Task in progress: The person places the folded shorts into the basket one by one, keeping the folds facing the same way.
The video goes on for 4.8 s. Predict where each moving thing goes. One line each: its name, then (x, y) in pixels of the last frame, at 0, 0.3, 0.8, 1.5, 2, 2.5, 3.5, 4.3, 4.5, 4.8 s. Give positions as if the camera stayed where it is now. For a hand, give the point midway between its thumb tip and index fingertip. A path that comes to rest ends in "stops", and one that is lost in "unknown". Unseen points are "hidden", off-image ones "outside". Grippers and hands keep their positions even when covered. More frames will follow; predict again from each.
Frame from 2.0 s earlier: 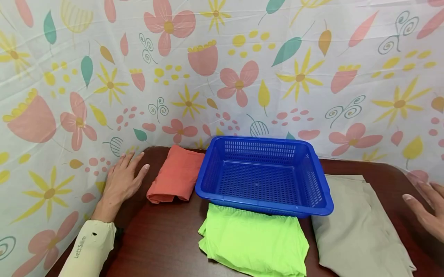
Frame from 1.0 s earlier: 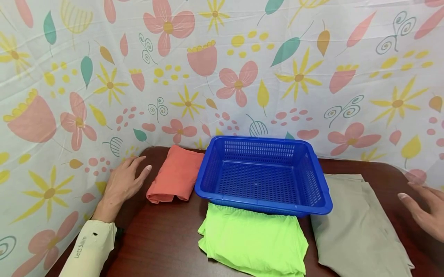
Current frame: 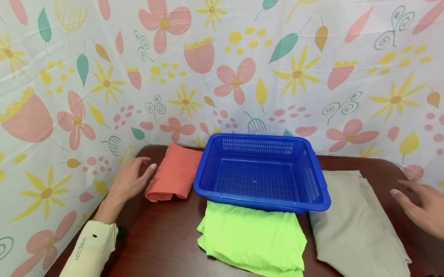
left hand: (159, 163) (164, 164) (173, 167) (184, 179) (195, 188) (202, 201) (212, 210) (216, 209) (217, 210) (220, 213)
right hand: (408, 184) (402, 183) (388, 185) (370, 191) (354, 199) (341, 208) (316, 220) (306, 226) stops

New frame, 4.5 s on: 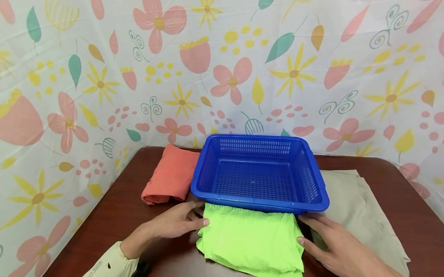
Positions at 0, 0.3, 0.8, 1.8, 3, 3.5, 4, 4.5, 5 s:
left hand: (215, 212) (218, 215) (220, 219) (222, 228) (224, 227) (224, 230) (223, 231) (222, 233) (222, 235)
right hand: (304, 227) (303, 225) (294, 224) (292, 227) (290, 237) stops

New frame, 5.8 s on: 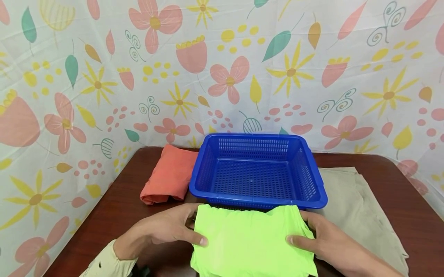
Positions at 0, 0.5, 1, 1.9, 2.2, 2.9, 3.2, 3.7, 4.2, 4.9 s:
neon green folded shorts: (251, 244) (251, 240) (253, 230) (254, 212) (255, 205) (255, 193) (255, 186) (255, 182) (256, 174) (251, 168)
left hand: (221, 231) (220, 223) (219, 210) (220, 192) (222, 187) (224, 173) (225, 170) (224, 165) (225, 160) (222, 155)
right hand: (292, 229) (293, 223) (293, 212) (292, 194) (293, 188) (293, 178) (293, 173) (292, 169) (293, 162) (285, 156)

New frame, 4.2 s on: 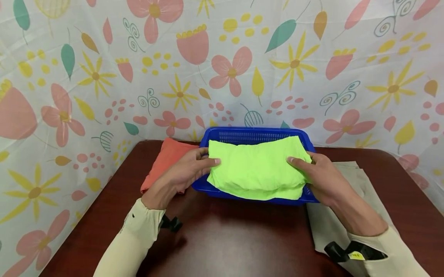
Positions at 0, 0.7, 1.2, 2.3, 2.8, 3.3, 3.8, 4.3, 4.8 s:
left hand: (227, 154) (223, 149) (224, 151) (232, 156) (233, 160) (233, 163) (234, 165) stops
right hand: (295, 156) (288, 150) (287, 153) (285, 163) (285, 166) (285, 168) (288, 166) stops

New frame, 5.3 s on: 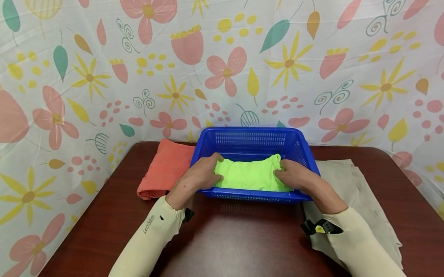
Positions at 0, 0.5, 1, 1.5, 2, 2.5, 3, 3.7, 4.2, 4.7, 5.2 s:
left hand: (231, 168) (231, 168) (232, 169) (233, 169) (235, 169) (236, 169) (235, 168) (236, 172) (236, 179) (230, 185) (223, 189)
right hand: (285, 167) (285, 168) (283, 171) (281, 172) (282, 167) (281, 164) (281, 163) (282, 161) (289, 157) (303, 154) (328, 154)

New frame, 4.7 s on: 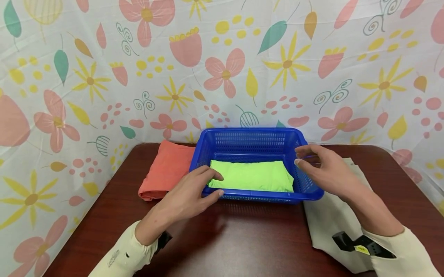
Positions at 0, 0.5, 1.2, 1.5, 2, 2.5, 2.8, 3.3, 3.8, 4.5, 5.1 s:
beige folded shorts: (350, 212) (350, 212) (350, 212) (350, 212) (349, 214) (347, 217) (345, 219) (343, 225) (335, 232) (317, 242) (303, 247)
left hand: (230, 187) (222, 191) stops
right hand: (302, 156) (327, 155) (335, 170) (332, 180) (332, 185) (333, 187) (334, 189) (338, 198) (338, 208) (337, 228) (332, 242)

